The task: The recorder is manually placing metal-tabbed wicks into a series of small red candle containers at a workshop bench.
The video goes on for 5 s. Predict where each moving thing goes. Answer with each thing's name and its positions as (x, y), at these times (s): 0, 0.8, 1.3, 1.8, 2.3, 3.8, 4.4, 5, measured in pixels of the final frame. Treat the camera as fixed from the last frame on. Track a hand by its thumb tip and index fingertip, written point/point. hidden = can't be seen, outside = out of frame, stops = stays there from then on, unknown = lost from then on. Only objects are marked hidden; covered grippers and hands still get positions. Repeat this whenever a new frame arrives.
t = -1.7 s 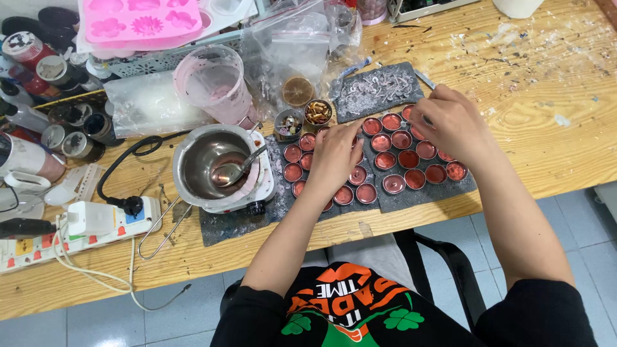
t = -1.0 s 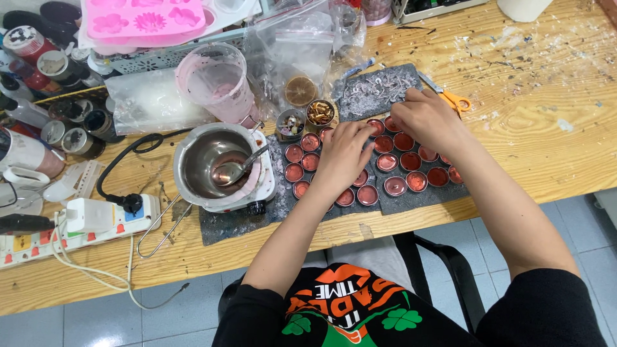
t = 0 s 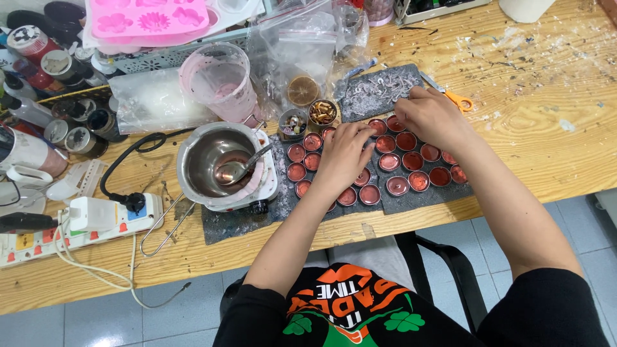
left hand: (373, 149)/(373, 131) (371, 148)/(372, 130) (372, 148)/(372, 131) (371, 149)/(371, 130) (367, 146)/(365, 128) (367, 112)/(368, 107) (367, 112)/(368, 106) (376, 114)/(370, 104)
right hand: (400, 120)/(404, 116) (401, 119)/(405, 114) (403, 119)/(406, 115) (399, 122)/(404, 115) (419, 102)/(423, 96) (376, 84)/(389, 66) (374, 80)/(388, 72) (395, 59)/(393, 61)

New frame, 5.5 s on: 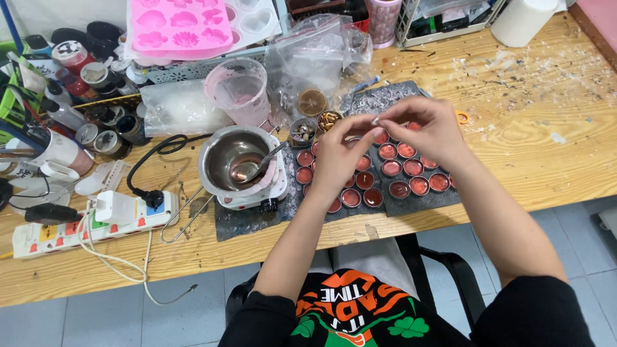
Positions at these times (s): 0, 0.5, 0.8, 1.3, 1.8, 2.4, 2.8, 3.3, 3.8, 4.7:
short white wick with metal tab: (377, 121) (357, 134) stops
left hand: (380, 136)/(376, 118) (351, 141)/(355, 128) (348, 147)/(350, 134) (348, 149)/(350, 135) (349, 150)/(351, 135) (352, 150)/(352, 133) (351, 150)/(351, 133) (350, 150)/(352, 138) (351, 148)/(351, 137) (351, 150)/(349, 130)
right hand: (386, 125)/(384, 118) (368, 135)/(368, 127) (365, 137)/(369, 128) (366, 143)/(369, 136) (363, 143)/(368, 134) (362, 143)/(371, 135) (363, 144)/(369, 135) (364, 143)/(370, 135) (364, 145)/(367, 135) (369, 143)/(377, 131)

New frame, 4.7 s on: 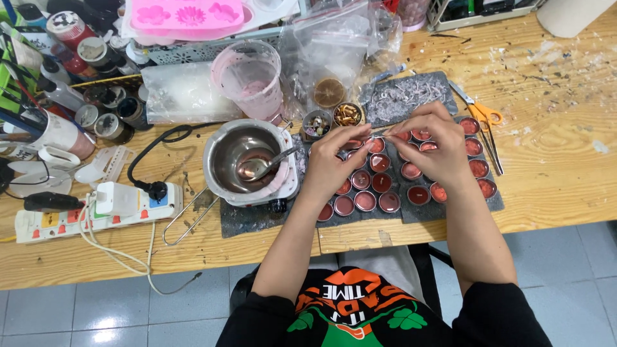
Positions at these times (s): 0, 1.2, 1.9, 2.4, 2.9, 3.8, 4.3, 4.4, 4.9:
short white wick with metal tab: (377, 134) (345, 198) (344, 202) stops
short white wick with metal tab: hidden hidden hidden hidden hidden hidden (393, 77) (396, 79) (376, 149)
left hand: (370, 148)/(369, 125) (340, 214)/(343, 196) (339, 213)/(340, 199) (348, 215)/(350, 195) (356, 197)/(353, 177) (391, 129)/(386, 124) (395, 125)/(392, 118) (397, 122)/(393, 109) (366, 155)/(375, 159)
right hand: (390, 140)/(401, 128) (361, 205)/(361, 199) (354, 207)/(349, 199) (386, 170)/(399, 168) (420, 106)/(417, 95) (390, 98)/(387, 97) (394, 77)/(395, 74) (402, 76)/(401, 75) (384, 154)/(391, 149)

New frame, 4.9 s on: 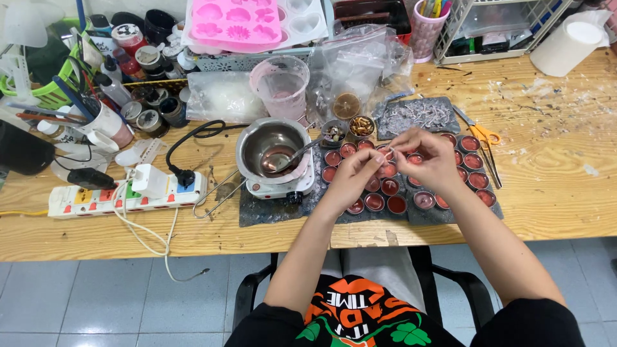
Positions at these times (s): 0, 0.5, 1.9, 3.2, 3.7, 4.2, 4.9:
short white wick with metal tab: (388, 152) (380, 176) (366, 178) (335, 195) (329, 201) (330, 200) hidden
left hand: (379, 158)/(386, 163) (377, 180)/(375, 170) (363, 183)/(361, 178) (334, 204)/(336, 191) (331, 205)/(332, 197) (330, 205)/(331, 197) (348, 199)/(349, 188)
right hand: (394, 157)/(401, 153) (391, 184)/(387, 169) (374, 188)/(370, 168) (346, 201)/(347, 193) (341, 205)/(339, 197) (341, 205)/(340, 200) (409, 149)/(406, 142)

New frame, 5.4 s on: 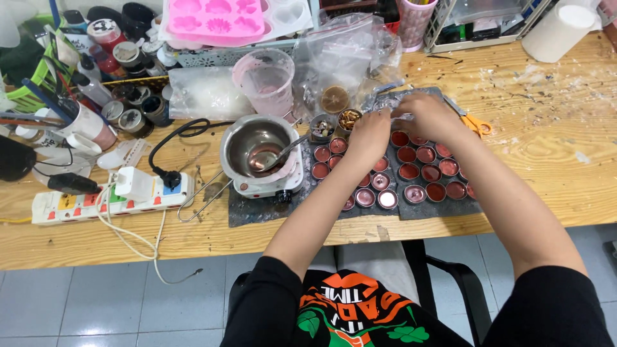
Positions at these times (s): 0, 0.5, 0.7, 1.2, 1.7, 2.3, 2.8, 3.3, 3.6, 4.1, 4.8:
short white wick with metal tab: hidden hidden hidden (399, 120) (383, 165) (382, 176) (375, 172) (370, 167) (362, 157) (355, 163) (356, 170)
left hand: (382, 123)/(382, 115) (381, 121)/(380, 91) (381, 120)/(378, 92) (399, 132)/(395, 120) (374, 164)/(376, 159) (372, 180)/(375, 175) (367, 179)/(369, 167) (363, 172)/(365, 158) (356, 168)/(353, 159) (352, 175)/(348, 166) (351, 179)/(351, 170)
right hand: (399, 124)/(395, 114) (387, 119)/(389, 115) (390, 113)/(391, 108) (408, 121)/(406, 118) (393, 166)/(390, 166) (381, 175)/(382, 172) (378, 179)/(378, 171) (375, 177)/(374, 166) (370, 173)/(366, 155) (357, 176)/(357, 166) (356, 181)/(358, 169)

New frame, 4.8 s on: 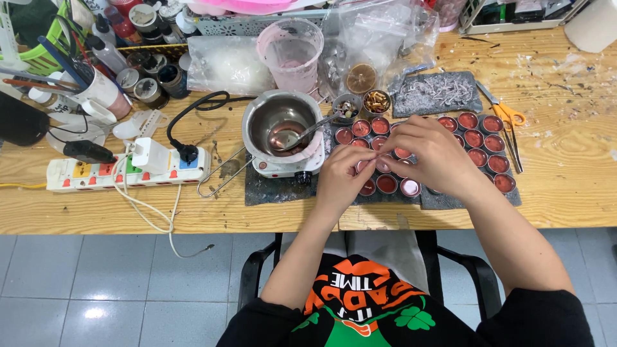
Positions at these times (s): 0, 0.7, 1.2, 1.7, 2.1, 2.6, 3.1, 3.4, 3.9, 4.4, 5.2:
short white wick with metal tab: (378, 155) (381, 158) (385, 161) (389, 176) (382, 172) (381, 170) (383, 184) stops
left hand: (374, 164)/(374, 154) (379, 165)/(379, 151) (385, 169)/(384, 152) (373, 169)/(374, 162) (377, 173)/(378, 166) (376, 172)/(378, 166) (383, 159)/(381, 145) (417, 121)/(414, 115) (410, 114)/(411, 114) (410, 117)/(408, 115) (450, 113)/(447, 101)
right hand: (382, 166)/(385, 153) (384, 168)/(388, 155) (394, 166)/(397, 158) (399, 182)/(400, 173) (392, 187)/(396, 181) (392, 185)/(395, 179) (445, 122)/(449, 113) (445, 95)/(440, 86) (429, 91)/(429, 89) (430, 91)/(426, 90) (451, 100)/(446, 105)

